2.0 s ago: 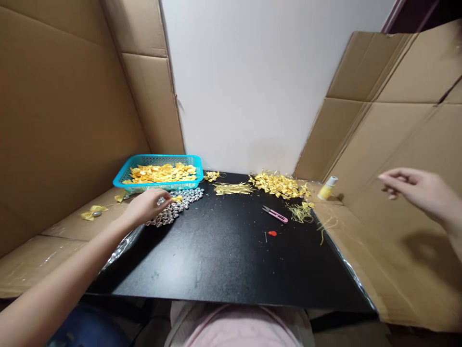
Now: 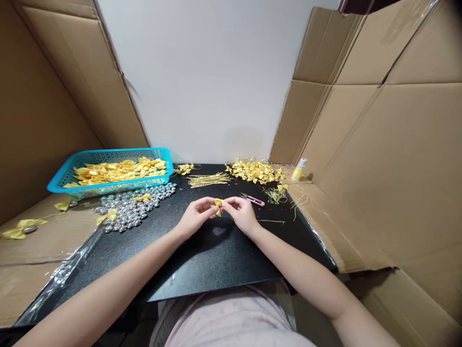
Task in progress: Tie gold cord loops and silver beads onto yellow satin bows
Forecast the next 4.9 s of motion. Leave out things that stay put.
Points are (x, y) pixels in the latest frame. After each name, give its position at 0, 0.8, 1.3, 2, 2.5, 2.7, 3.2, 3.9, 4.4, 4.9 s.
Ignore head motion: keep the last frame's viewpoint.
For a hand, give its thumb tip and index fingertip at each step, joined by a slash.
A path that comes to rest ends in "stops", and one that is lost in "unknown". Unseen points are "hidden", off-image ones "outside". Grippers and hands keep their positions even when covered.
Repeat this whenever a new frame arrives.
left hand: (222, 209)/(221, 206) (221, 207)/(213, 209) (223, 210)/(213, 212) (222, 212)/(213, 216) (222, 209)/(212, 204) (219, 209)/(213, 210) (214, 216)/(217, 217) (215, 216)/(215, 215) (217, 211)/(218, 207) (215, 211)/(218, 204)
right hand: (221, 204)/(222, 205) (227, 209)/(225, 208) (224, 213)/(225, 212) (224, 214)/(223, 216) (226, 211)/(222, 213) (226, 212)/(222, 215) (225, 215)/(222, 220) (221, 212)/(220, 214) (219, 214)/(219, 218) (221, 215)/(219, 217)

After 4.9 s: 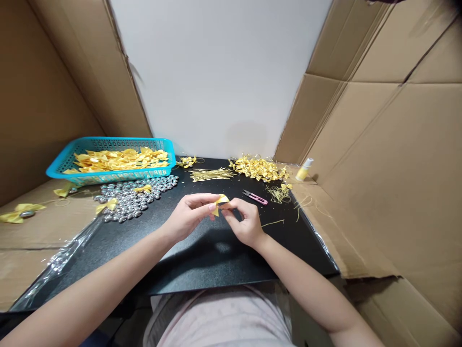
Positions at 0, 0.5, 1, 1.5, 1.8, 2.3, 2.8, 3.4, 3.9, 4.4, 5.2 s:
yellow satin bow: (220, 203) (221, 209) (221, 205) (226, 206) (224, 203) (228, 210) (234, 211) (228, 215) (223, 210) (210, 206) (214, 201)
needle with gold thread: (270, 224) (270, 223) (270, 222) (270, 223) (272, 223) (271, 223) (271, 222) (260, 188) (260, 204) (244, 200) (228, 213)
left hand: (218, 208)/(221, 200) (221, 212)/(227, 206) (222, 210)/(226, 203) (223, 210)/(227, 204) (223, 208)/(225, 199) (224, 210)/(227, 204) (226, 211)/(227, 208) (228, 213)/(229, 210) (228, 214)/(229, 204) (214, 205)/(215, 196) (203, 195)/(200, 198)
right hand: (224, 211)/(221, 214) (225, 210)/(224, 216) (225, 206)/(224, 210) (224, 206)/(223, 211) (228, 203)/(227, 200) (224, 204)/(222, 208) (223, 205)/(222, 208) (307, 160)/(302, 159) (304, 163)/(304, 160) (281, 175)/(278, 174) (235, 202)/(235, 203)

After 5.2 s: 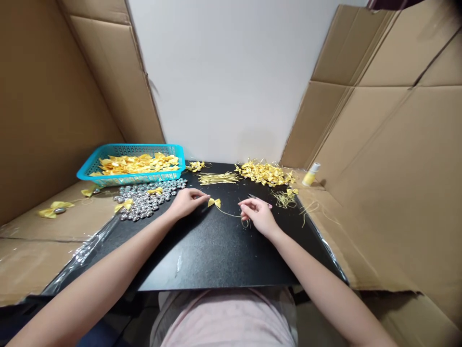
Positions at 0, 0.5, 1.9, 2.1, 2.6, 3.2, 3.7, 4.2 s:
yellow satin bow: (214, 202) (214, 202) (214, 202) (230, 219) (225, 213) (225, 213) (225, 210) (227, 208)
silver bead: (208, 197) (230, 207) (231, 213) (229, 214) (224, 218) stops
needle with gold thread: (232, 215) (234, 216) (218, 193) (216, 188) (227, 197) (240, 231) (232, 232) (231, 228)
left hand: (209, 197)/(207, 201) (231, 208)/(230, 210) (204, 177)/(203, 178) (188, 153)/(183, 153) (232, 177)/(231, 179) (224, 203)/(223, 200) (225, 213)/(221, 215) (226, 211)/(223, 213)
right hand: (239, 205)/(239, 206) (232, 213)/(232, 214) (229, 216)/(227, 213) (227, 215)/(224, 213) (227, 196)/(225, 186) (238, 190)/(235, 195) (230, 212)/(236, 219) (230, 209)/(232, 217)

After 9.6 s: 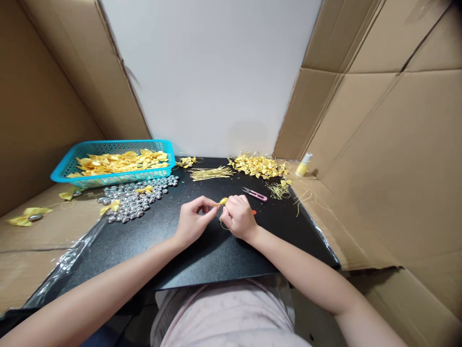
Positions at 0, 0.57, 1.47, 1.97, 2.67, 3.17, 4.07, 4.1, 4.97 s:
yellow satin bow: (223, 202) (223, 201) (223, 202) (224, 204) (225, 207) (233, 221) (228, 216) (227, 215) (218, 210)
silver bead: (221, 220) (220, 220) (220, 220) (219, 219) (221, 218) hidden hidden hidden (215, 206)
needle with gold thread: (224, 228) (223, 228) (224, 230) (222, 228) (227, 228) (234, 203) (255, 198) (255, 199) (245, 199)
left hand: (219, 207)/(217, 210) (218, 209)/(217, 211) (217, 208)/(215, 211) (218, 209)/(216, 213) (219, 210)/(219, 215) (226, 221)/(226, 226) (227, 216)/(228, 218) (227, 215)/(227, 217) (216, 200)/(221, 206)
right hand: (224, 207)/(226, 217) (224, 208)/(225, 217) (218, 220)/(220, 200) (217, 221)/(221, 200) (223, 203)/(222, 205) (234, 185)/(237, 185) (285, 161)/(286, 162) (284, 162)/(285, 162) (269, 172)/(273, 172)

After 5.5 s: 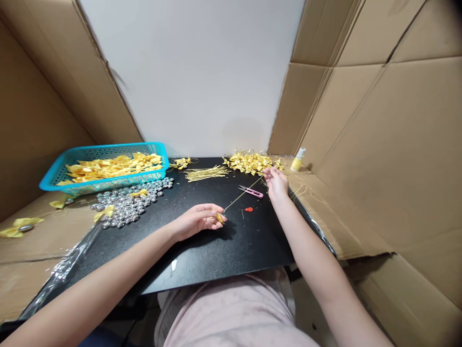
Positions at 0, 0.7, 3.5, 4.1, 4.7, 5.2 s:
yellow satin bow: (218, 218) (218, 213) (218, 234) (222, 236) stops
needle with gold thread: (244, 193) (245, 192) (218, 196) (219, 200) (218, 202) (218, 204)
left hand: (219, 213)/(221, 212) (222, 220)/(219, 211) (218, 235)/(220, 237) (223, 248)/(225, 241) (221, 242)/(224, 243) (223, 242)/(227, 234)
right hand: (269, 166)/(273, 168) (276, 163)/(278, 168) (220, 162)/(220, 162) (219, 171)/(221, 169) (214, 174)/(214, 169) (207, 178)/(205, 176)

